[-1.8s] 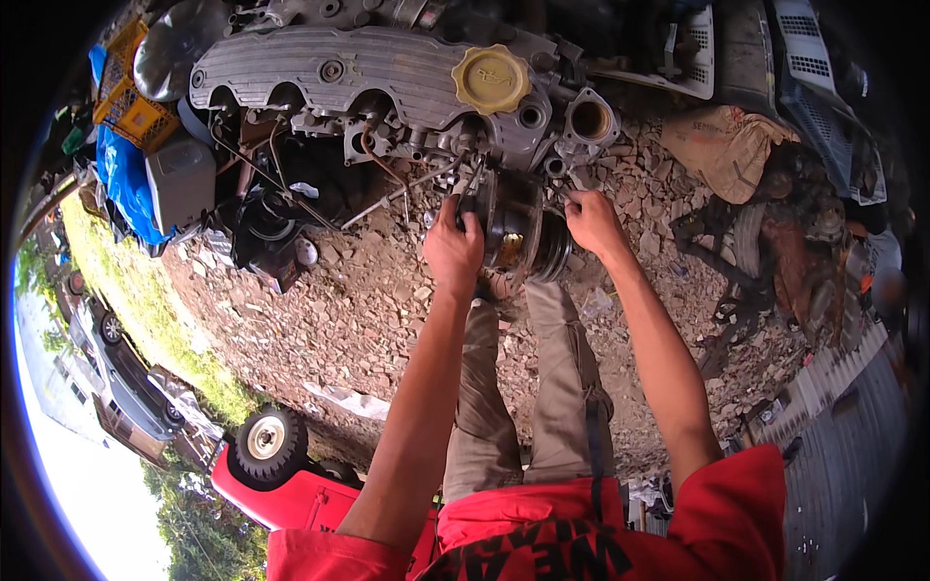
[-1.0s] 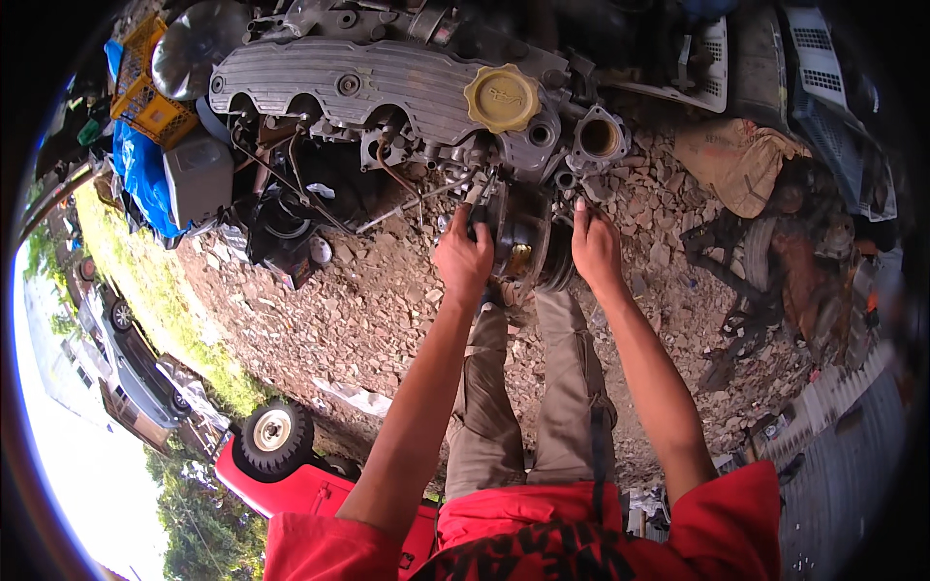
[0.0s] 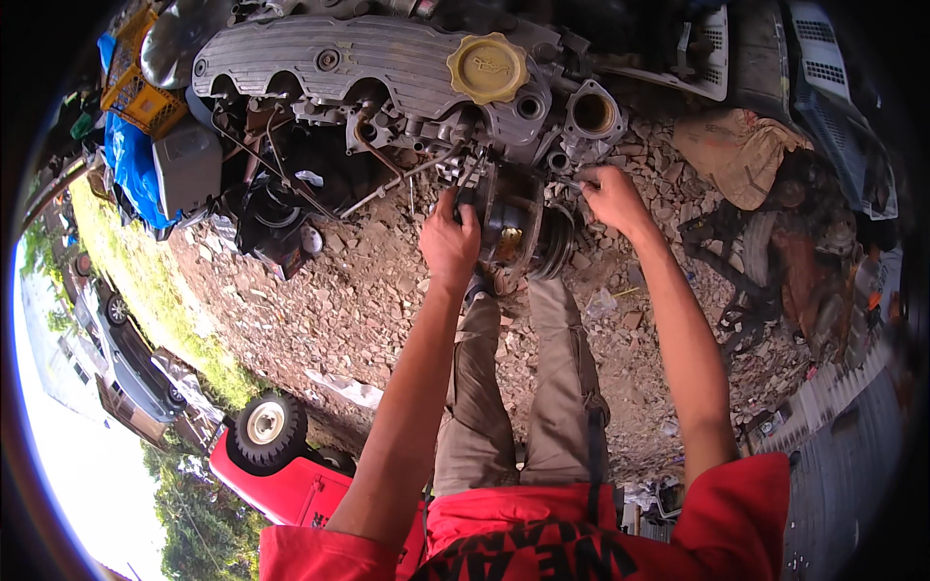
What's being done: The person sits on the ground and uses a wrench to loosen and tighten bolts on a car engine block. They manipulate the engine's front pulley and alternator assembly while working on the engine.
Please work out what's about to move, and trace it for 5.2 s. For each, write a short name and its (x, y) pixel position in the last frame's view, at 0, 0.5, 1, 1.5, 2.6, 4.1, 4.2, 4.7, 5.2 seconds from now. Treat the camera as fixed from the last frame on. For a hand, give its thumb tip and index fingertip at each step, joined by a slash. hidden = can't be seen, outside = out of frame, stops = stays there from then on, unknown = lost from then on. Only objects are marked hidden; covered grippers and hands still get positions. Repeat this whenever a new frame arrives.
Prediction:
metal combination wrench: (573, 183) (570, 171) (580, 161) (589, 155) (557, 203) (580, 178) (579, 180) (589, 198) (559, 192)
right hand: (583, 186)/(576, 180) (579, 173)/(574, 176) (577, 156)/(578, 156) (611, 131)/(598, 131) (561, 230)/(565, 215) (587, 175)/(590, 173) (588, 177)/(589, 175) (574, 190)/(579, 188) (550, 183)/(550, 184)

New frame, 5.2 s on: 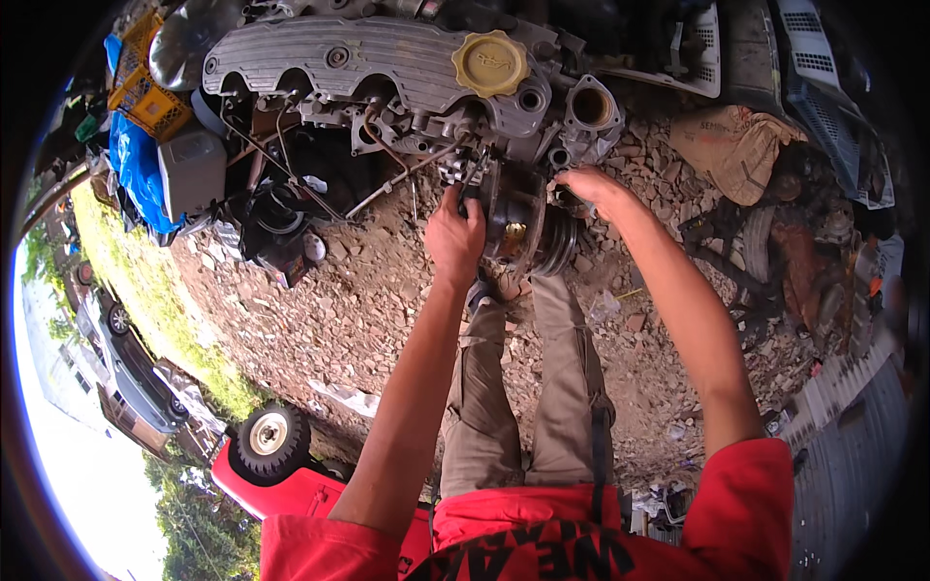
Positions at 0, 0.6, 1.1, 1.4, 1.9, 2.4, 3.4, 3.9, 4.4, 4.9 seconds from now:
metal combination wrench: (561, 190) (566, 190) (573, 185) (577, 187) (621, 205) (611, 181) (579, 173) (558, 204) (576, 206) (591, 159)
right hand: (552, 181)/(552, 183) (563, 200)/(560, 198) (572, 191)/(574, 206) (574, 191)/(566, 196) (611, 202)/(610, 209) (625, 174)/(625, 166) (571, 167)/(574, 162) (563, 224)/(557, 196) (572, 217)/(573, 195) (614, 151)/(597, 144)

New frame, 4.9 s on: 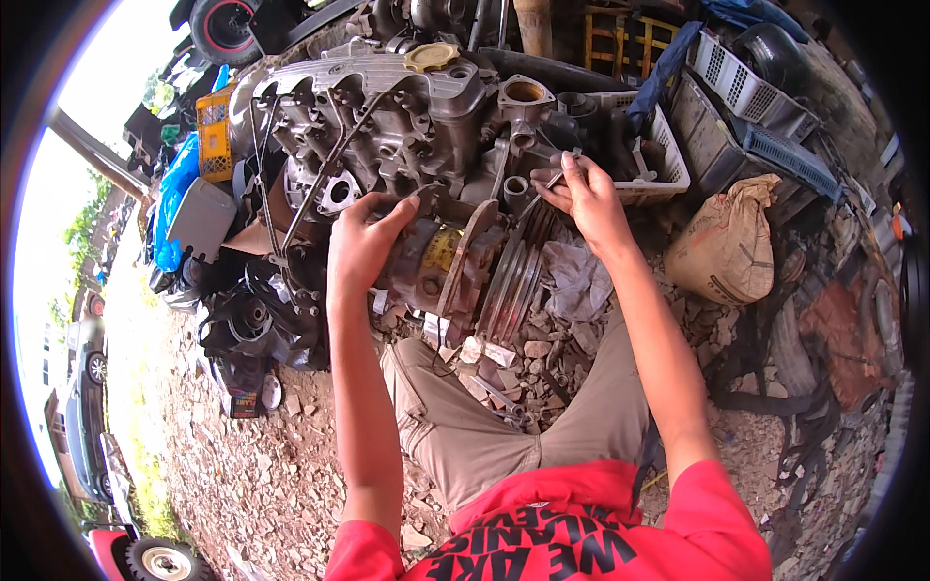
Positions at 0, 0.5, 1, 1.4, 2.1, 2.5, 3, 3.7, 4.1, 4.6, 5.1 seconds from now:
metal combination wrench: (549, 184) (541, 187) (531, 189) (514, 232) (548, 201) (552, 194) (535, 195) (543, 205) (553, 195) (534, 189) (520, 240)
right hand: (567, 157)/(552, 166) (548, 168)/(539, 166) (529, 178)/(527, 172) (498, 247)/(513, 223) (579, 176)/(562, 176) (581, 170)/(561, 173) (545, 177)/(533, 178) (569, 183)/(557, 180) (593, 167)/(573, 169) (544, 166)/(536, 170) (513, 261)/(514, 227)

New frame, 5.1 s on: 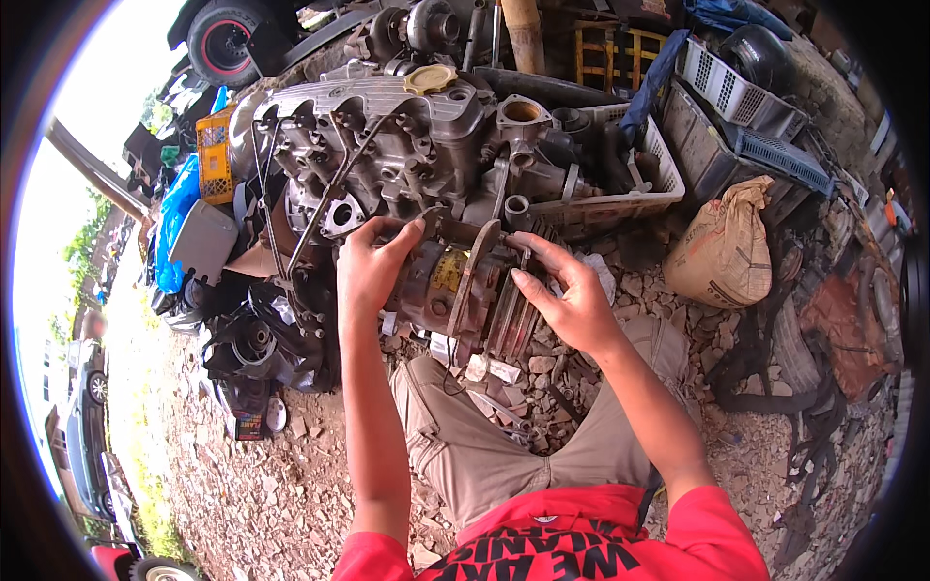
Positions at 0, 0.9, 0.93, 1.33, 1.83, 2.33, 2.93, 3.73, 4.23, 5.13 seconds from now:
metal combination wrench: (525, 256) (540, 213) (538, 212) (529, 255) (572, 221) (548, 209) (547, 208) (523, 236) (557, 227) (545, 200)
right hand: (519, 277)/(518, 243) (560, 192)/(550, 182) (555, 192)/(546, 183) (525, 268)/(521, 249) (605, 195)/(591, 189) (587, 163)/(568, 177) (582, 164)/(571, 178) (518, 210)/(523, 240) (597, 170)/(589, 200) (561, 150)/(565, 175)

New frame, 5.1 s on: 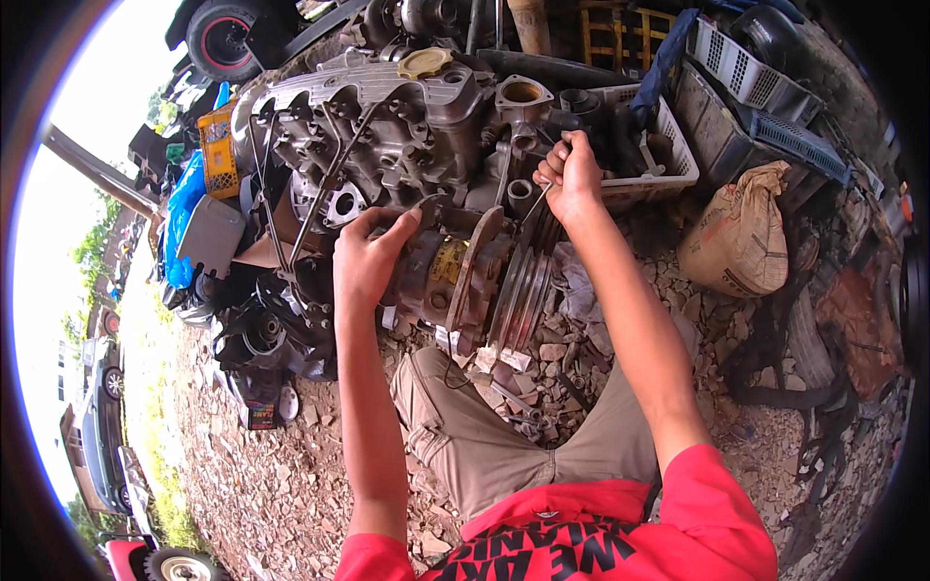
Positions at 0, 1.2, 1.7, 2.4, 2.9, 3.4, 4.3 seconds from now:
metal combination wrench: (548, 186) (535, 161) (415, 184) (424, 189) (416, 181) (418, 166) (398, 162)
left hand: (412, 216)/(404, 221) (396, 202)/(393, 215) (361, 198)/(376, 197) (430, 229)/(442, 208) (442, 206)/(449, 199) (443, 213)/(454, 205) (447, 211)/(454, 209)
right hand: (564, 133)/(568, 159) (529, 144)/(537, 171) (430, 198)/(416, 201) (438, 209)/(429, 194) (426, 197)/(423, 181) (414, 181)/(408, 149) (391, 149)/(389, 133)

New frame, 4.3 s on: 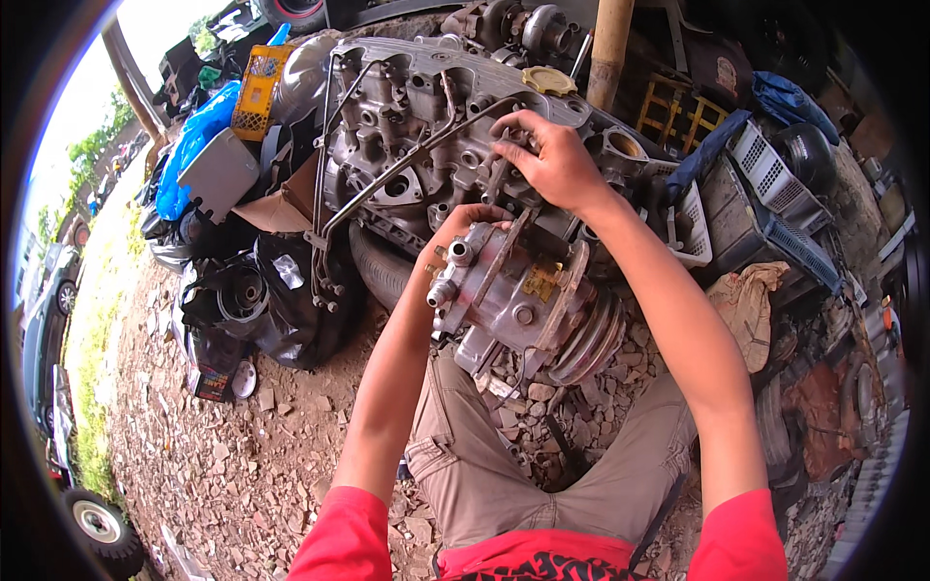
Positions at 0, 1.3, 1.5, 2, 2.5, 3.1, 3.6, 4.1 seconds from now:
metal combination wrench: (501, 163) (629, 210) (621, 205) (638, 203) (643, 222) (656, 227) (654, 240) (671, 272)
left hand: (510, 227)/(511, 228) (505, 241)/(502, 242) (507, 246)/(495, 251) (510, 255)/(491, 269) (505, 248)/(491, 255) (504, 242)/(490, 244) (508, 240)/(489, 256) (514, 216)/(499, 220)
right hand: (501, 147)/(502, 131) (644, 194)/(643, 186) (634, 191)/(634, 185) (653, 188)/(651, 187) (667, 199)/(663, 200) (672, 210)/(667, 216) (669, 217)/(662, 225) (691, 248)/(681, 254)

